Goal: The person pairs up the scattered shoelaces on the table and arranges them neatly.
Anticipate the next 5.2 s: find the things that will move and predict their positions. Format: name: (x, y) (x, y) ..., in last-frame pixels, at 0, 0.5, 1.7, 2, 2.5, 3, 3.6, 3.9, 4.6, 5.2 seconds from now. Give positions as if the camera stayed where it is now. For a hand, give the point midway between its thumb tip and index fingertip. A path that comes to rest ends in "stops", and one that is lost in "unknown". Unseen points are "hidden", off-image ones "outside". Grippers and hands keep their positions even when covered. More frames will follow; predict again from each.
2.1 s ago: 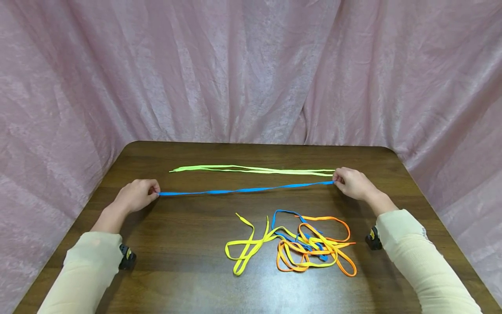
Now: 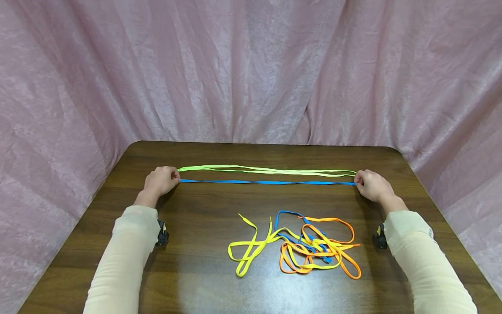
left hand: (177, 179) (178, 180) (187, 183) (197, 188) (216, 198) (227, 204) (244, 206) (256, 207) (283, 219) (284, 223)
right hand: (354, 184) (353, 184) (324, 188) (311, 199) (298, 213) (295, 217) (297, 205) (302, 201) (309, 196) (315, 198)

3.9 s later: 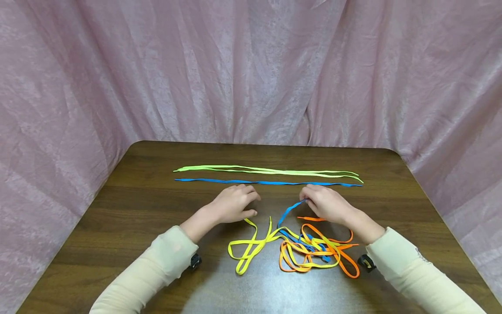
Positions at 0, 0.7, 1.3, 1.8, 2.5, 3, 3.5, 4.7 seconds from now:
blue shoelace: (315, 243) (315, 243) (314, 243) (301, 238) (258, 215) (263, 209) (270, 203) (269, 197)
left hand: (256, 206) (282, 218) (284, 222) (272, 219) (249, 217) (232, 214) (209, 208) (167, 195)
right hand: (302, 200) (309, 196) (314, 198) (322, 200) (336, 198) (349, 199) (357, 201) (369, 201)

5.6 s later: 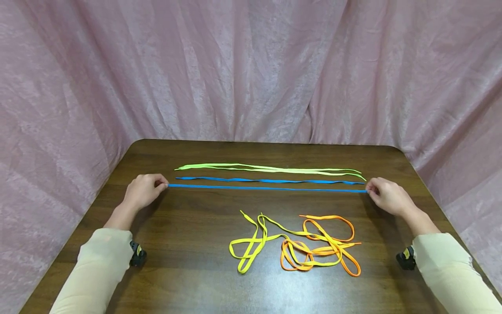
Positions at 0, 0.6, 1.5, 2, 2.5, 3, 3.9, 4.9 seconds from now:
left hand: (166, 185) (171, 181) (175, 178) (177, 178) (175, 177) (180, 175) (226, 199) (247, 220)
right hand: (365, 192) (363, 186) (358, 184) (357, 185) (358, 186) (353, 184) (325, 194) (292, 214)

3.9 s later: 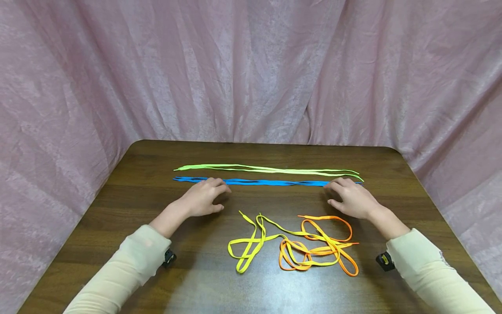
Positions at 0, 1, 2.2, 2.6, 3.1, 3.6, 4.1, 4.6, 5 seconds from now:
yellow shoelace: (246, 255) (246, 255) (246, 249) (243, 249) (240, 239) (239, 215) (239, 211) (241, 218) (242, 219)
left hand: (225, 199) (246, 220) (222, 204) (204, 200) (183, 195) (170, 196) (167, 198) (170, 199) (172, 200)
right hand: (324, 194) (291, 214) (266, 227) (261, 228) (267, 224) (273, 222) (280, 217) (276, 222) (260, 216)

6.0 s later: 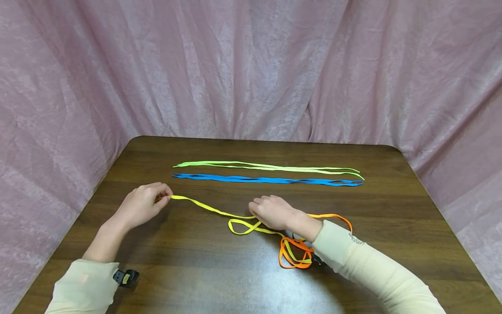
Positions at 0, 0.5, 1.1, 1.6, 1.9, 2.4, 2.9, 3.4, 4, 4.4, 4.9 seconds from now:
yellow shoelace: (243, 217) (238, 209) (236, 206) (238, 201) (239, 198) (239, 198) (241, 197) (251, 198) (259, 196) (264, 195) (266, 193)
left hand: (169, 197) (160, 198) (150, 195) (142, 195) (140, 194) (137, 195) (136, 196) (142, 197) (155, 193) (162, 189) (166, 187)
right hand: (254, 214) (255, 209) (271, 209) (286, 205) (299, 204) (322, 205) (341, 200) (351, 197) (359, 197) stops

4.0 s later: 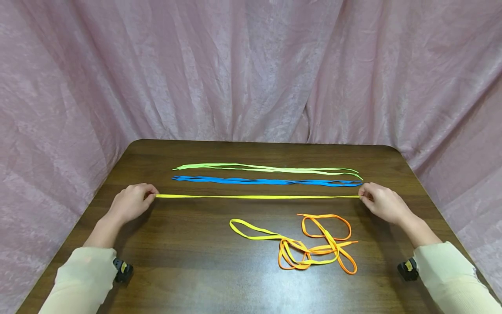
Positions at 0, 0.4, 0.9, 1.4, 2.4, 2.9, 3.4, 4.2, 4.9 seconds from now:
left hand: (154, 195) (162, 191) (166, 189) (167, 191) (171, 192) (169, 191) (184, 191) (209, 202) (228, 209)
right hand: (357, 197) (358, 195) (359, 194) (361, 196) (360, 197) (357, 196) (342, 207) (325, 234) (329, 213)

